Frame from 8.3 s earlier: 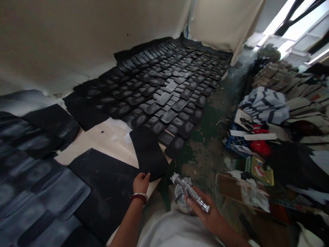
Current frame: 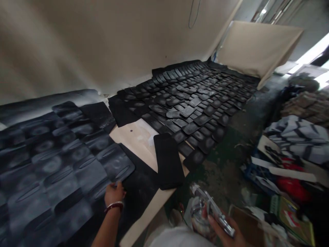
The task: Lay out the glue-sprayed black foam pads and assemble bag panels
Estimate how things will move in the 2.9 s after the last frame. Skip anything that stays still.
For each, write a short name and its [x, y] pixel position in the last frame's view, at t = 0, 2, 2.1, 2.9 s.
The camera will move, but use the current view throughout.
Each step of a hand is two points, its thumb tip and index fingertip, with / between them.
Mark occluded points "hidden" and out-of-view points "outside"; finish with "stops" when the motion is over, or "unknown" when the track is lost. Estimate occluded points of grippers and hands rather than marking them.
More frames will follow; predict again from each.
black foam pad: [169, 161] [166, 165] [149, 175] [127, 185]
left hand: [125, 180]/[121, 182] [156, 189]/[152, 183] [147, 200]/[142, 194] [160, 186]/[159, 186]

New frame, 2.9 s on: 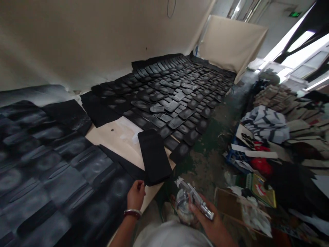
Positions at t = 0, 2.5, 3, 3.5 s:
black foam pad: [154, 156] [73, 128] [51, 112] [51, 112]
left hand: [143, 185]/[143, 185] [71, 144]/[63, 141] unknown

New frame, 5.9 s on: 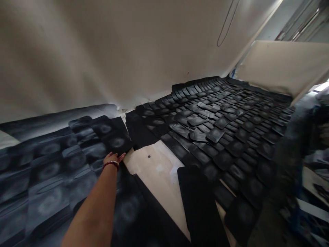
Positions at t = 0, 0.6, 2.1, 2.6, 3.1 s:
black foam pad: [145, 161] [122, 140] stops
black foam pad: [202, 206] [202, 206] [217, 223] [179, 191] [147, 162]

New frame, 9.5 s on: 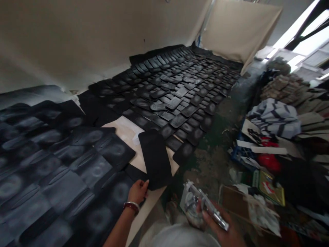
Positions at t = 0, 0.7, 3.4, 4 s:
silver glue spray gun: hidden [192, 221] [177, 219] [191, 218]
black foam pad: hidden hidden [142, 160] [156, 155]
left hand: [148, 180]/[145, 186] [156, 186]/[154, 187] [94, 191]/[95, 188] [156, 177]/[152, 179]

